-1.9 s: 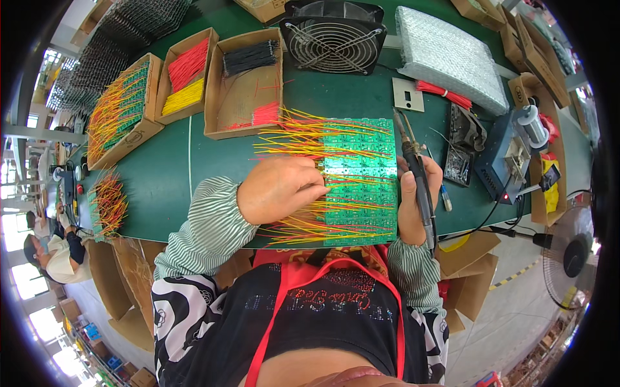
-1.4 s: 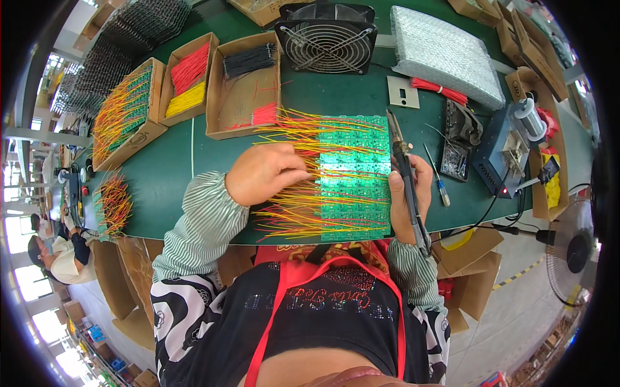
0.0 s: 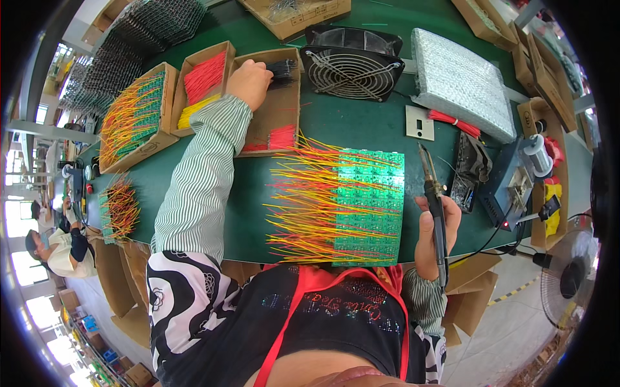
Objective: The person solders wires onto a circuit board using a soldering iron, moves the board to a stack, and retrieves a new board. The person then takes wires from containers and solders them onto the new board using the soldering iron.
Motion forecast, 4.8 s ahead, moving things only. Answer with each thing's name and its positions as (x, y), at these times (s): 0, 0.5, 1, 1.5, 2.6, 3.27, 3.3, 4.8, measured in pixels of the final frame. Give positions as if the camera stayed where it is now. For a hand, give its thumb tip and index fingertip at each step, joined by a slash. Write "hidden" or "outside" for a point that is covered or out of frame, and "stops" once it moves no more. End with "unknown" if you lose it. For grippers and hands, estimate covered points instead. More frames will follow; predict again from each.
soldering iron: (435, 208) (439, 221) (442, 223) (444, 217) (436, 223) (417, 208) (418, 208) (432, 210)
bunch of black wires: (276, 72) (272, 76) (260, 86) (249, 96) (329, 169) (335, 152) (334, 152) (348, 156)
left hand: (267, 83)/(266, 80) (264, 84)/(263, 81) (261, 117)/(263, 114) (270, 112)/(267, 111) (336, 170)/(332, 159) (339, 167)/(332, 159) (340, 166)/(333, 159) (345, 160)/(340, 149)
right hand: (425, 214)/(439, 197) (431, 228)/(444, 210) (435, 232)/(446, 213) (438, 228)/(448, 211) (426, 224)/(436, 213) (406, 208)/(413, 200) (406, 208)/(412, 200) (424, 211)/(429, 203)

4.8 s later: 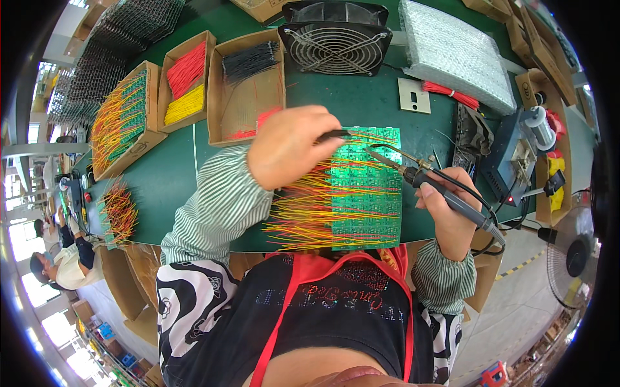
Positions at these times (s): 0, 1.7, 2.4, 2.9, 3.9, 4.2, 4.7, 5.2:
soldering iron: (432, 187) (443, 186) (449, 187) (457, 193) (458, 190) (456, 200) (416, 211) (409, 205)
bunch of black wires: (332, 134) (362, 136) (362, 137) (377, 130) (371, 134) (370, 135) (320, 163) (323, 163)
left hand: (336, 139)/(330, 128) (367, 146)/(359, 136) (367, 146)/(359, 137) (372, 136)/(369, 125) unknown
right hand: (423, 187)/(429, 179) (436, 187)/(440, 179) (443, 189)/(448, 180) (451, 192)/(456, 185) (453, 190)/(458, 183) (452, 201)/(458, 193) (407, 216)/(415, 204) (400, 209)/(406, 200)

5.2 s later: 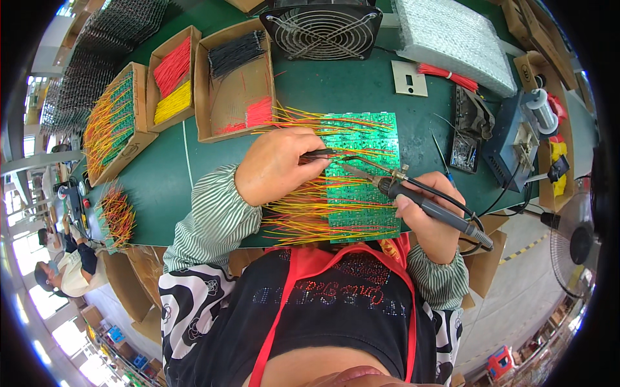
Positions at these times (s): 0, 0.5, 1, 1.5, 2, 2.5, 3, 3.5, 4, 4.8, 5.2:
soldering iron: (409, 195) (420, 200) (430, 203) (425, 198) (437, 202) (445, 204) (445, 202) (441, 200) (447, 202) (458, 206) (455, 202)
bunch of black wires: (316, 155) (314, 155) (336, 158) (339, 156) (336, 153) (358, 153) (359, 151) (362, 150) (361, 150) (377, 149) (378, 148)
left hand: (325, 164)/(317, 156) (319, 160)/(314, 151) (341, 164)/(334, 157) (343, 164)/(335, 158) (335, 155)/(328, 147) (359, 163)/(352, 150) (362, 162)/(354, 150) (363, 160)/(355, 150) (363, 160)/(355, 150) (379, 158)/(372, 147) (380, 160)/(373, 149)
right hand: (399, 200)/(406, 190) (412, 206)/(420, 194) (420, 206)/(429, 196) (415, 201)/(424, 191) (428, 206)/(436, 196) (437, 206)/(444, 198) (435, 205)/(443, 196) (432, 202)/(440, 194) (439, 205)/(447, 197) (452, 207)/(459, 198) (447, 203)/(455, 195)

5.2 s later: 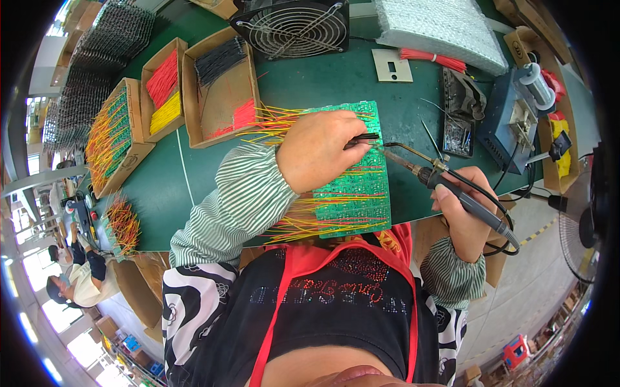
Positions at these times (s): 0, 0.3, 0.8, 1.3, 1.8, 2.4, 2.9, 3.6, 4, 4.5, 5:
soldering iron: (447, 188) (450, 189) (448, 208) (404, 216) (398, 211) (417, 218) (416, 214) (426, 216) (435, 219) stops
bunch of black wires: (361, 138) (362, 138) (319, 122) (302, 176) (303, 176) (281, 158) (324, 173) (323, 173) (332, 170) (342, 171) (342, 162)
left hand: (364, 150)/(356, 139) (366, 149)/(355, 140) (323, 135)/(316, 126) (311, 184)/(304, 176) (309, 184)/(304, 176) (290, 169)/(283, 163) (329, 180)/(321, 175) (327, 181)/(321, 174) (332, 176)/(323, 169) (346, 180)/(338, 168) unknown
right hand: (439, 189)/(447, 181) (441, 189)/(448, 181) (443, 211)/(450, 201) (393, 222)/(401, 210) (388, 215)/(396, 205) (406, 223)/(415, 212) (408, 217)/(416, 207) (415, 222)/(423, 210) (425, 223)/(434, 212) (423, 218)/(431, 208) (428, 219)/(437, 209)

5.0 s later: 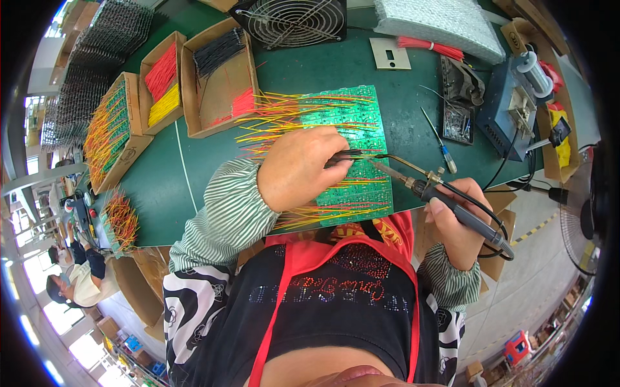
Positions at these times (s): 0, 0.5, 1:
soldering iron: (438, 198) (450, 202) (450, 198)
right hand: (431, 204)/(439, 193) (441, 206)/(448, 196) (443, 201)/(449, 192)

